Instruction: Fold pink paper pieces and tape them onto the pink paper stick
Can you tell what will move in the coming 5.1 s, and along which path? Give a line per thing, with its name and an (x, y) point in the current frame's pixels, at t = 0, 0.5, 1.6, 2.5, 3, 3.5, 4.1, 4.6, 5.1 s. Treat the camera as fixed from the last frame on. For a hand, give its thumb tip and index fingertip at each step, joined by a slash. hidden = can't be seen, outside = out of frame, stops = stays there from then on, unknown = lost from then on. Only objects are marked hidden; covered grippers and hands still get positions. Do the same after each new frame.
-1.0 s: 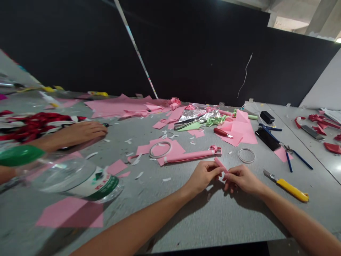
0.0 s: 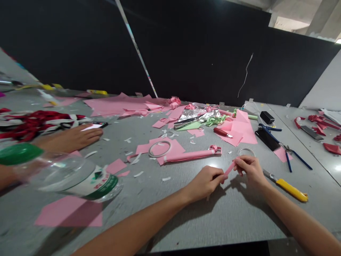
folded pink paper strip: (229, 171) (226, 178) (223, 181) stops
thin white tape roll: (246, 154) (245, 155) (225, 168) (224, 168) (224, 169) (224, 170) (226, 170) (228, 162) (231, 163)
left hand: (227, 177)/(220, 188) (227, 178)/(213, 187) (226, 175)/(225, 175) (226, 176)/(224, 176) (227, 177)/(225, 176) (226, 176)/(224, 176) (226, 171)/(228, 169) (224, 170)/(225, 171) (223, 169)/(223, 171)
right hand: (235, 159)/(233, 166) (241, 159)/(240, 159) (231, 179)/(226, 180) (231, 178)/(227, 185) (230, 178)/(227, 186) (230, 179)/(228, 186) (230, 178)/(221, 178) (225, 173)/(222, 180) (225, 170)/(225, 178)

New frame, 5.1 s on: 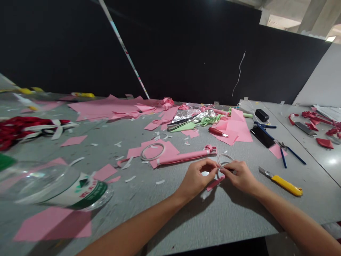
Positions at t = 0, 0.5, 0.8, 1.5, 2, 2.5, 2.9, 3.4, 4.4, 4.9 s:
folded pink paper strip: (215, 183) (215, 183) (215, 183) (215, 183) (215, 183) (215, 183) (224, 176) stops
thin white tape roll: (226, 162) (227, 160) (227, 158) (239, 157) stops
left hand: (218, 169)/(218, 170) (220, 168)/(215, 164) (216, 164)/(212, 163) (219, 165)/(216, 162) (219, 166)/(218, 165) (216, 165)/(219, 159) (223, 185)/(224, 185) (221, 180)/(224, 185) (218, 180)/(225, 180) (221, 180)/(225, 181)
right hand: (221, 170)/(221, 177) (220, 169)/(224, 180) (221, 168)/(223, 177) (235, 156)/(234, 154) (226, 165)/(225, 165) (226, 168)/(229, 169) (229, 174)/(232, 176) (228, 174)/(231, 176) (228, 174)/(231, 170) (230, 173)/(229, 171)

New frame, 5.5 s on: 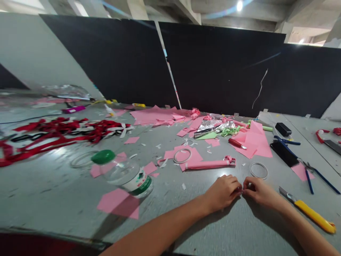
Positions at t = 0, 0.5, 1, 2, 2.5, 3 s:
folded pink paper strip: (241, 191) (242, 180) (235, 189) (244, 171) (240, 173) (243, 195)
left hand: (241, 193)/(241, 191) (240, 184)/(239, 185) (242, 184)/(242, 188) (240, 177)/(235, 188) (233, 167)/(231, 177) (240, 185)/(245, 184)
right hand: (244, 191)/(245, 193) (244, 179)/(243, 182) (241, 179)/(240, 179) (256, 167)/(257, 169) (248, 174)/(248, 174) (237, 188)/(235, 196)

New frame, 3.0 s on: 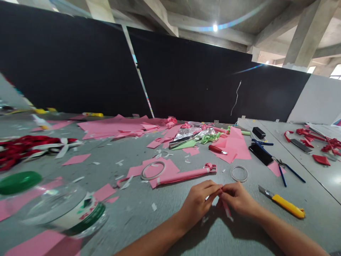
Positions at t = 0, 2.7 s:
folded pink paper strip: (224, 202) (215, 179)
left hand: (220, 192)/(226, 190) (218, 178)/(217, 182)
right hand: (218, 196)/(217, 206) (214, 182)/(212, 187)

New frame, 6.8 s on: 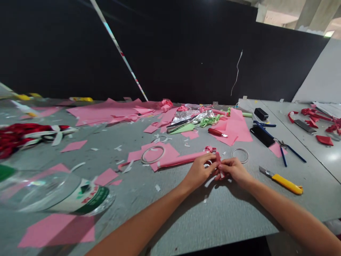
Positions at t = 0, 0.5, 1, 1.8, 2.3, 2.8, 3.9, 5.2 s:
folded pink paper strip: (218, 164) (218, 162) (218, 160) (219, 164) (218, 161) (209, 150) (214, 151) (213, 153)
left hand: (219, 161)/(221, 164) (218, 163)/(219, 165) (220, 163)/(221, 165) (219, 163)/(223, 167) (220, 162)/(222, 166) (217, 157)/(217, 157) (219, 159)/(217, 165) (217, 156)/(218, 159)
right hand: (216, 166)/(215, 171) (214, 167)/(214, 172) (215, 168)/(214, 170) (217, 168)/(217, 171) (217, 166)/(216, 169) (218, 162)/(215, 160) (219, 167)/(216, 167) (221, 162)/(218, 159)

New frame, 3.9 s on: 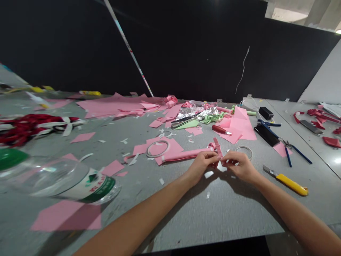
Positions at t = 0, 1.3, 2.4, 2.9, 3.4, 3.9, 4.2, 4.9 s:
folded pink paper strip: (218, 149) (216, 151) (223, 159) (224, 161) (224, 167) stops
left hand: (223, 157)/(221, 163) (221, 154)/(222, 156) (223, 159)/(224, 159) (224, 159)/(227, 159) (223, 159)/(225, 158) (222, 158)/(225, 156) (221, 157)/(225, 153) (221, 157)/(224, 151)
right hand: (222, 164)/(219, 164) (224, 159)/(221, 156) (221, 163)/(222, 164) (220, 162)/(225, 169) (220, 166)/(226, 172) stops

